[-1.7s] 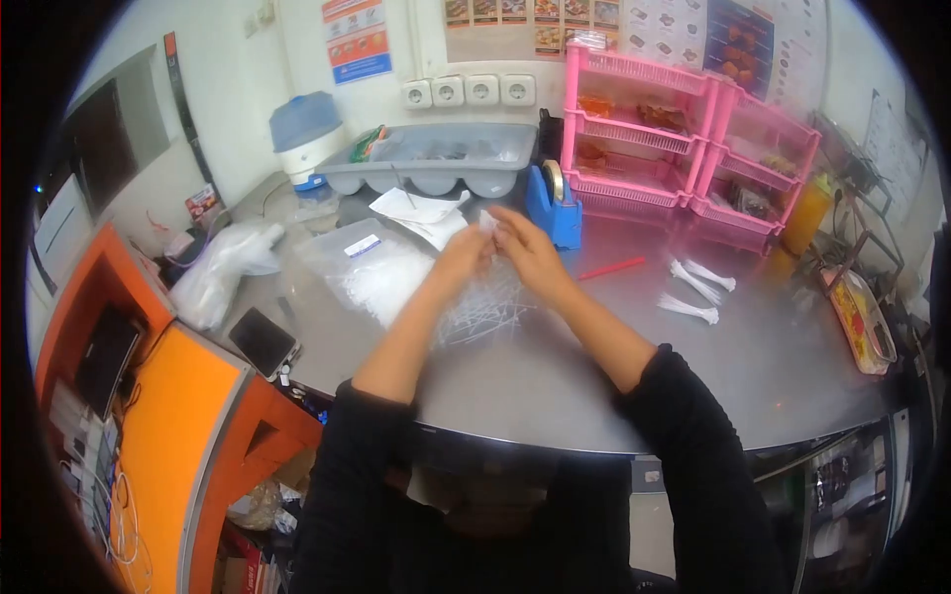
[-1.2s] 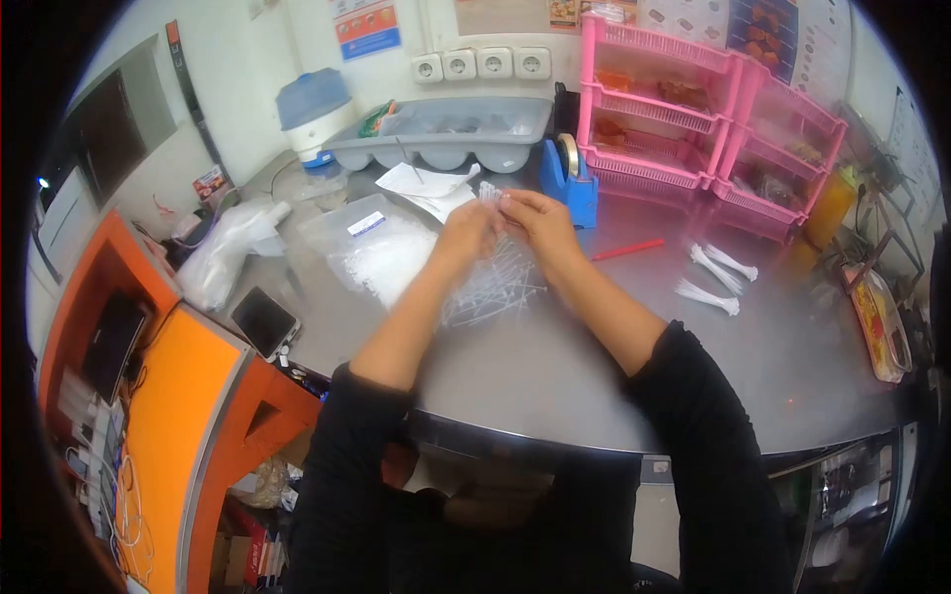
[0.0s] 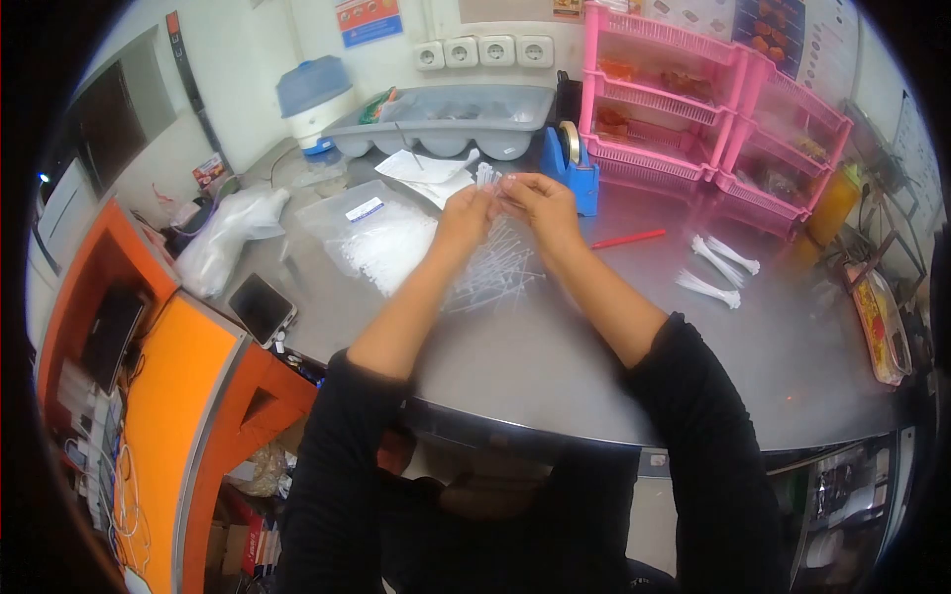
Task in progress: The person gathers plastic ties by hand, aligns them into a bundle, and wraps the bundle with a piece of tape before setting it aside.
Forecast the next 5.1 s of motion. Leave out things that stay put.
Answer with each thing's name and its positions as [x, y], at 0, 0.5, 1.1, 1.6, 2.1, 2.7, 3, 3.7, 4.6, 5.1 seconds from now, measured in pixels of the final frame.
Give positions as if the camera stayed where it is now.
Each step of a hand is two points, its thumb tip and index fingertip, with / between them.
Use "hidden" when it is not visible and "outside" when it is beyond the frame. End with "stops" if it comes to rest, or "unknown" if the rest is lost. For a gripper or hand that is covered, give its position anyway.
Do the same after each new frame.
left hand: [493, 185]/[493, 205] [491, 184]/[491, 205] [492, 183]/[491, 206] [496, 189]/[500, 206] [493, 183]/[509, 197] [500, 184]/[501, 203] [496, 183]/[496, 203] [490, 182]/[511, 195] [499, 188]/[495, 207] [493, 186]/[504, 204]
right hand: [509, 182]/[506, 180] [507, 183]/[504, 179] [507, 181]/[502, 176] [507, 181]/[500, 180] [528, 167]/[524, 168] [504, 180]/[504, 177] [503, 183]/[502, 181] [547, 150]/[542, 159] [503, 177]/[502, 180] [509, 172]/[505, 176]

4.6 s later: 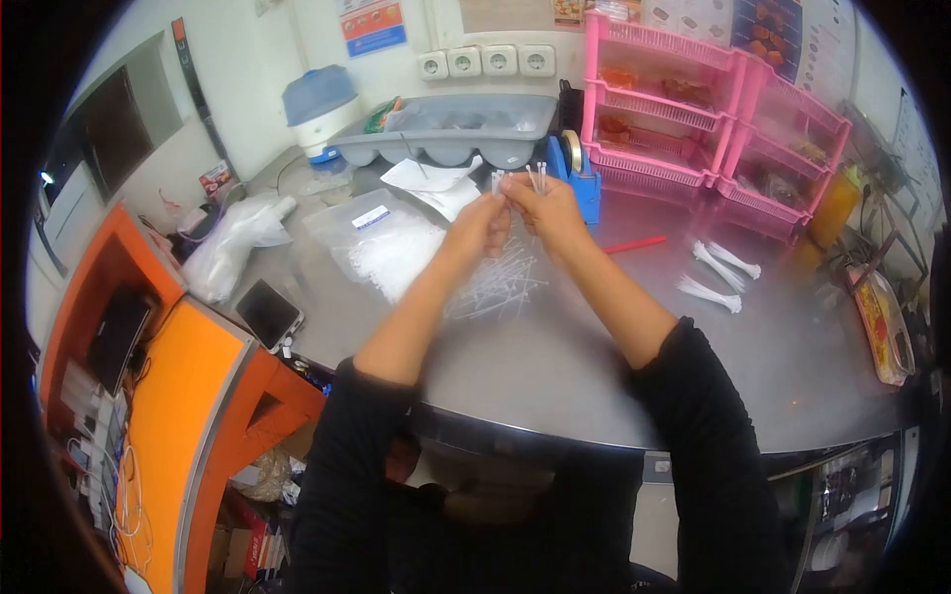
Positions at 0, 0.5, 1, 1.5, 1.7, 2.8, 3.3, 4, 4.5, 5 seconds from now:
bundle of white plastic zip ties: [498, 195] [495, 193] [494, 192] [497, 193] [495, 193] [506, 196] [473, 191] [514, 210] [499, 202] [498, 209]
left hand: [501, 195]/[498, 213] [495, 193]/[507, 210] [493, 196]/[510, 208] [495, 197]/[514, 210] [498, 196]/[510, 212] [510, 204]/[521, 217] [476, 192]/[479, 201] [507, 214]/[508, 219] [498, 203]/[503, 215] [494, 211]/[494, 223]
right hand: [505, 184]/[504, 187] [510, 179]/[507, 183] [513, 177]/[509, 181] [510, 179]/[509, 185] [503, 186]/[504, 191] [511, 185]/[493, 174] [503, 186]/[485, 169] [536, 232]/[537, 226] [547, 281]/[547, 278] [520, 227]/[522, 223]

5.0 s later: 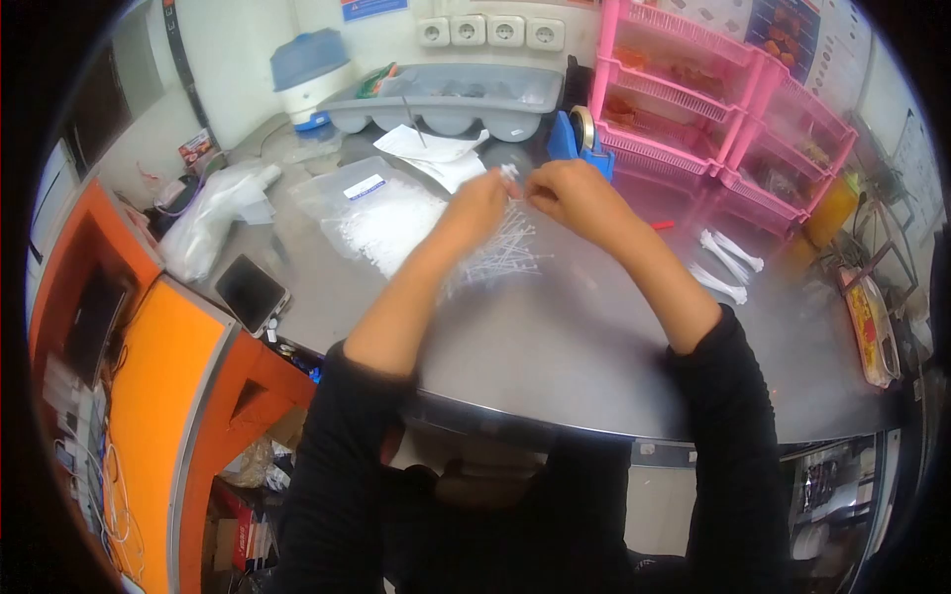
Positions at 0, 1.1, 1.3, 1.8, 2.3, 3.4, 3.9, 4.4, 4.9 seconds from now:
bundle of white plastic zip ties: [510, 180] [478, 170] [475, 170] [464, 167] [489, 169] [491, 163] [530, 177] [477, 155] [489, 156]
left hand: [506, 182]/[504, 195] [483, 153]/[490, 161] [476, 146]/[481, 152] [450, 139]/[465, 144] [494, 157]/[507, 169] [497, 157]/[500, 173] [528, 185]/[522, 193] [482, 147]/[495, 161] [495, 158]/[500, 174]
right hand: [535, 201]/[537, 197] [519, 207]/[518, 205] [510, 217]/[507, 219] [513, 201]/[514, 207] [517, 184]/[515, 192] [543, 250]/[541, 249] [544, 191]/[548, 186] [542, 224]/[539, 217] [542, 216]/[541, 207]

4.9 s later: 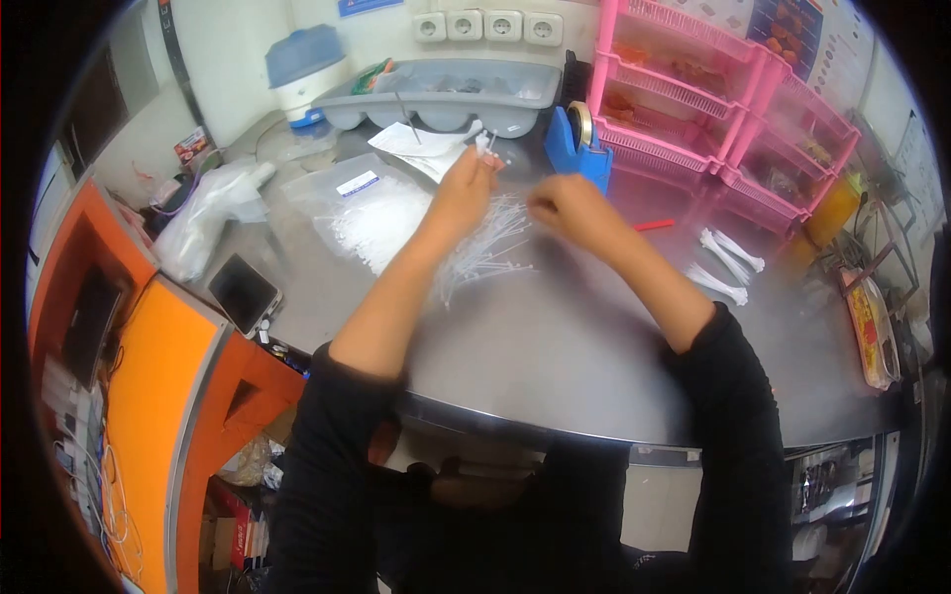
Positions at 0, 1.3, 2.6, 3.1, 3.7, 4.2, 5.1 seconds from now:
bundle of white plastic zip ties: [483, 154] [486, 151] [463, 147] [461, 145] [467, 142] [471, 149] [500, 182]
left hand: [489, 156]/[494, 172] [491, 157]/[497, 169] [472, 144]/[481, 158] [469, 143]/[476, 159] [474, 146]/[481, 160] [478, 149]/[493, 166] [501, 179]/[506, 191]
right hand: [537, 216]/[536, 207] [533, 202]/[533, 198] [540, 211]/[542, 207] [547, 211]/[548, 208] [497, 166]/[500, 151] [528, 182]/[526, 173] [517, 179]/[491, 148]

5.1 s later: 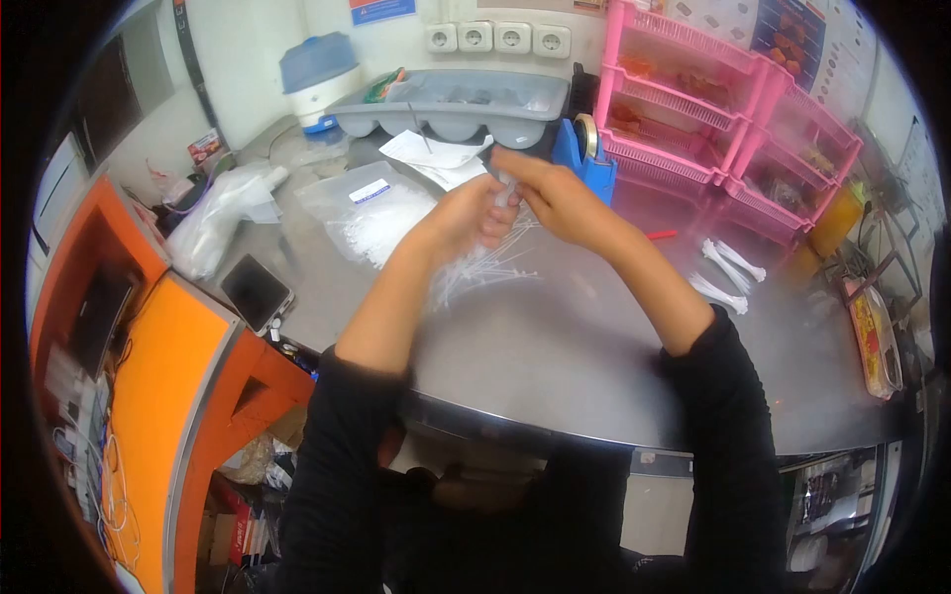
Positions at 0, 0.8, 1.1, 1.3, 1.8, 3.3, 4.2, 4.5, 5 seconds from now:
bundle of white plastic zip ties: [504, 192] [502, 165] [493, 159] [498, 162] [504, 170] [467, 160] [512, 183] [507, 175] [523, 193]
left hand: [505, 189]/[510, 200] [502, 169]/[503, 178] [490, 165]/[492, 167] [495, 167]/[500, 170] [504, 173]/[506, 183] [474, 149]/[485, 160] [512, 185]/[516, 202] [510, 177]/[513, 185] [521, 199]/[525, 212]
right hand: [521, 189]/[496, 159] [552, 182]/[547, 175] [541, 188]/[535, 182] [532, 192]/[529, 180] [551, 234]/[555, 227] [536, 194]/[534, 198] [535, 235]/[537, 228] [535, 208]/[538, 198] [548, 225]/[546, 218]

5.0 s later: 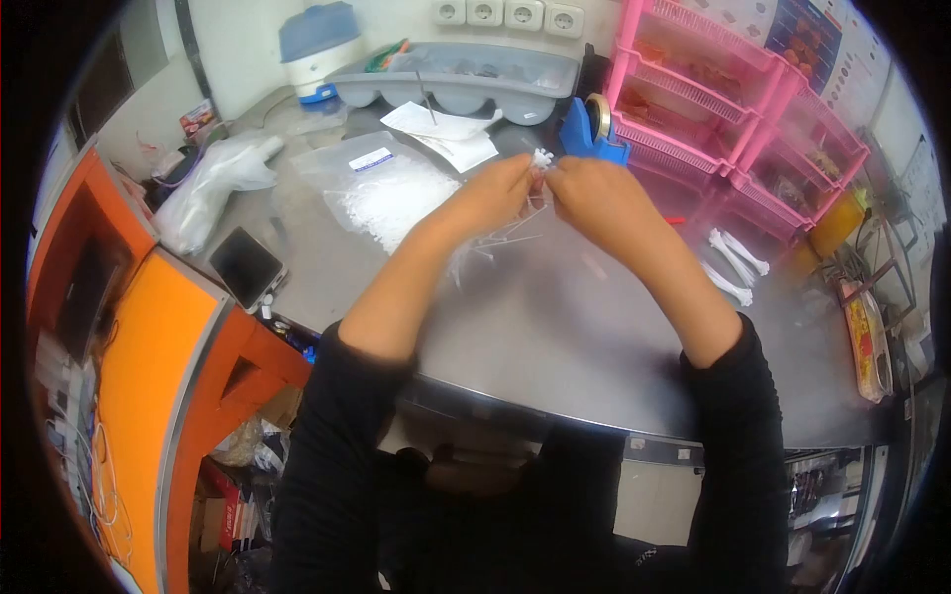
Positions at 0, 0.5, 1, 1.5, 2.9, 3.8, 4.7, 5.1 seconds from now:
bundle of white plastic zip ties: [539, 166] [497, 135] [489, 132] [509, 133] [534, 157] [498, 135] [516, 142] [477, 124]
left hand: [536, 173]/[538, 186] [502, 134]/[510, 149] [497, 128]/[507, 142] [517, 133]/[522, 152] [533, 162]/[529, 175] [508, 134]/[511, 149] [514, 142]/[518, 157] [484, 123]/[496, 142]
right hand: [564, 201]/[562, 194] [508, 249]/[513, 245] [545, 189]/[545, 202] [534, 193]/[534, 205] [557, 188]/[560, 182] [509, 163]/[508, 175] [525, 166]/[532, 166] [542, 204]/[544, 198]

